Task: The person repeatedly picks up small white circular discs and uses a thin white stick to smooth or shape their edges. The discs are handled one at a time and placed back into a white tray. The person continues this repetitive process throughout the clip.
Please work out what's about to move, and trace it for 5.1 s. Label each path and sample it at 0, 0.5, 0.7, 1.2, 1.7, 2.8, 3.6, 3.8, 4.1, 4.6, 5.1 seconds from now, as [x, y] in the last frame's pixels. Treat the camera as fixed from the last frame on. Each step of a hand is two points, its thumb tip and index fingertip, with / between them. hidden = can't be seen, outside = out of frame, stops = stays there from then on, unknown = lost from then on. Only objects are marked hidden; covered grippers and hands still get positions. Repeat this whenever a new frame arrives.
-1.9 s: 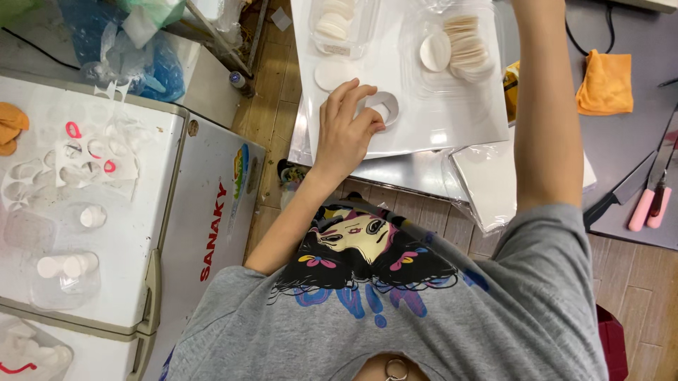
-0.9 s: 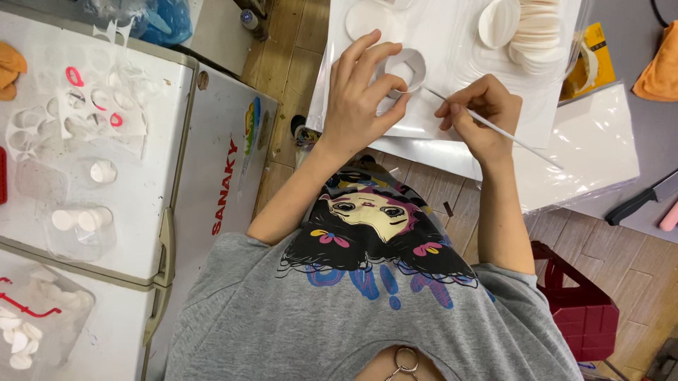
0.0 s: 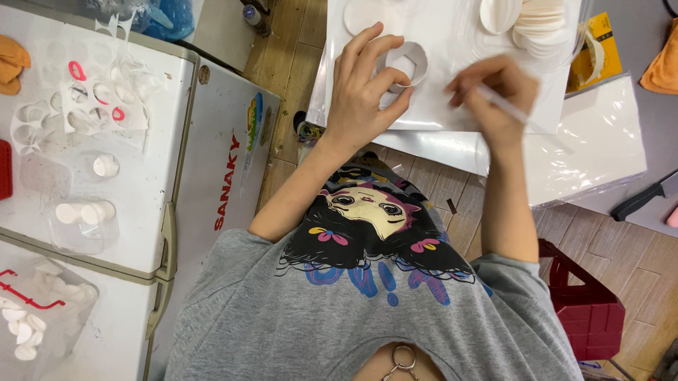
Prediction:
thin white brush stick: [511, 110] [509, 85] [509, 74] [507, 47] [500, 71] [538, 61] [531, 78] [526, 78] [476, 95] [521, 97] [479, 99]
white cup-shaped paper flower: [405, 66] [410, 79] [409, 78] [407, 77] [408, 77] [407, 77] [404, 68] [404, 68] [404, 68] [418, 63] [420, 48]
white paper disc: hidden hidden hidden hidden hidden hidden hidden hidden [357, 26] [476, 63] [422, 82]
left hand: [407, 91]/[399, 90] [417, 100]/[405, 99] [417, 101]/[405, 100] [412, 101]/[400, 96] [413, 102]/[403, 92] [417, 107]/[407, 86] unknown

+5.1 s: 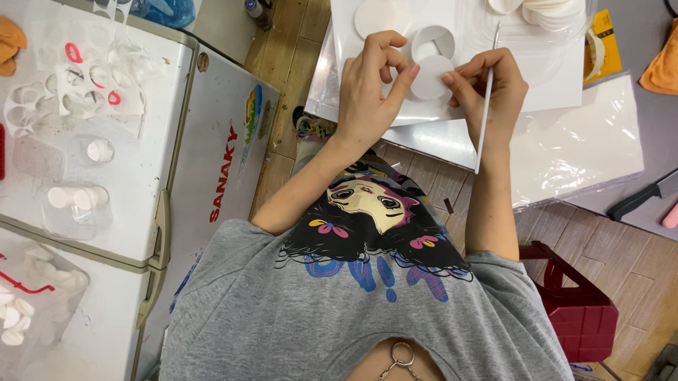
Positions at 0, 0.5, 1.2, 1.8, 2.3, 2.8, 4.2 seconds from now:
thin white brush stick: [487, 97] [480, 93] [477, 94] [474, 93] [473, 91] [463, 85] [525, 82]
left hand: [415, 69]/[402, 43] [411, 60]/[397, 33] [408, 61]/[398, 37] [411, 62]/[401, 38] [431, 71]/[424, 68] [430, 66]/[417, 61] [390, 36]/[367, 1]
right hand: [447, 69]/[470, 71] [447, 59]/[474, 72] [445, 60]/[472, 74] [442, 61]/[470, 75] [439, 68]/[463, 72] [446, 68]/[460, 81] [515, 52]/[516, 53]

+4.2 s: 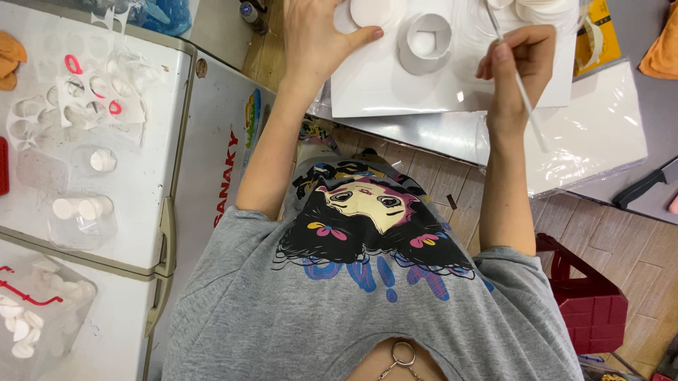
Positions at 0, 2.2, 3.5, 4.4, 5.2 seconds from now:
thin white brush stick: [516, 74] hidden [512, 96] [470, 75] [468, 66]
white paper disc: [371, 10] [376, 61] [386, 65] [413, 69] [411, 63]
left hand: [379, 34]/outside [361, 42]/[380, 53] [370, 44]/[391, 55] [400, 55]/[389, 67] [398, 48]/[383, 66]
right hand: [505, 44]/[506, 45] outside [476, 75]/[464, 75] [435, 62]/[461, 75] [432, 50]/[459, 67]

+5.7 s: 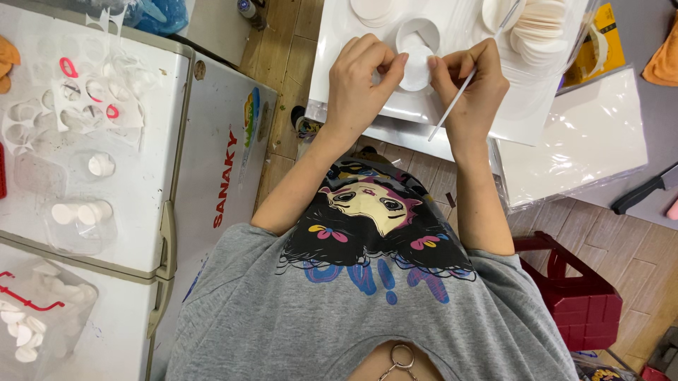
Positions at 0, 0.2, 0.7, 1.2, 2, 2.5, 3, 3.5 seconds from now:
thin white brush stick: [472, 72] [472, 72] [455, 73] [460, 77] [472, 82] [467, 92] hidden hidden
white cup-shaped paper flower: [417, 38] [417, 38] [426, 42] [426, 48] [427, 67] [424, 73] [435, 59] [421, 62]
left hand: [404, 57]/[387, 72] [417, 61]/[404, 55] [423, 63]/[411, 55] [416, 56]/[412, 52] [410, 71]/[404, 66] [405, 58]/[400, 56] [430, 80]/[421, 71] [417, 93]/[417, 41]
right hand: [435, 54]/[463, 73] [434, 52]/[464, 71] [440, 64]/[451, 75] [442, 67]/[453, 75] [438, 78]/[448, 84] [432, 86]/[448, 57] [540, 7]/outside outside

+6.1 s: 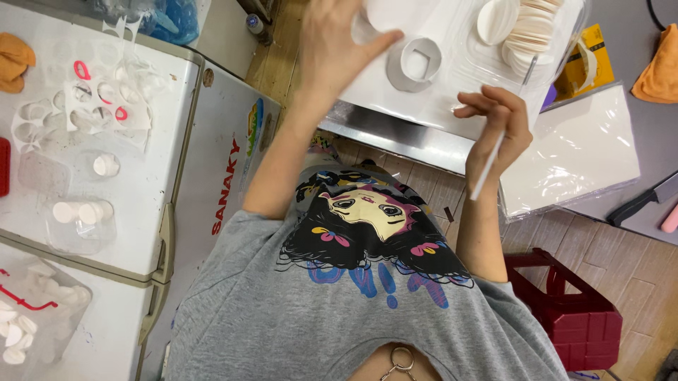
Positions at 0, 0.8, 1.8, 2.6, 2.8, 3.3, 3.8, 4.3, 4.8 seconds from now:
thin white brush stick: [500, 135] [482, 100] [469, 99] [463, 121] [468, 106] [464, 92] [467, 92] [466, 91] [474, 89]
white paper disc: [362, 21] [436, 75] hidden [401, 70] [415, 85] stops
left hand: [396, 35]/outside [422, 73]/[425, 49] [360, 3]/[356, 4] [394, 61]/[393, 60] [402, 81]/[396, 64] [398, 70]/[384, 61] [399, 72]/[387, 63] [402, 74]/[392, 67] [415, 81]/[415, 72]
right hand: [499, 98]/[486, 87] [440, 77]/[454, 61] [443, 76]/[452, 59] [436, 89]/[443, 78] [429, 87]/[439, 77] [433, 75]/[456, 90] [435, 74]/[459, 91] [433, 74]/[457, 90] [431, 78]/[451, 84]

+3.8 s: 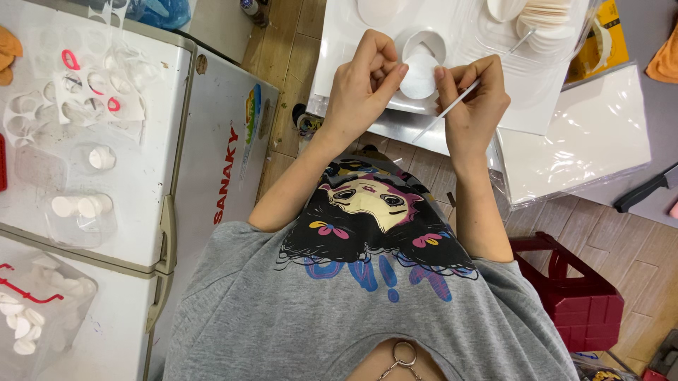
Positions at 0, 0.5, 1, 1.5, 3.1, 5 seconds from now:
thin white brush stick: [474, 86] [473, 84] [481, 83] [462, 79] [502, 90] hidden
left hand: [402, 66]/[390, 56] [406, 68]/[395, 60] [420, 75]/[419, 66] [419, 78]/[408, 70] unknown
right hand: [440, 67]/[465, 85] [438, 67]/[463, 84] [435, 72]/[457, 78] [432, 79]/[446, 89] [466, 69]/[473, 72] unknown

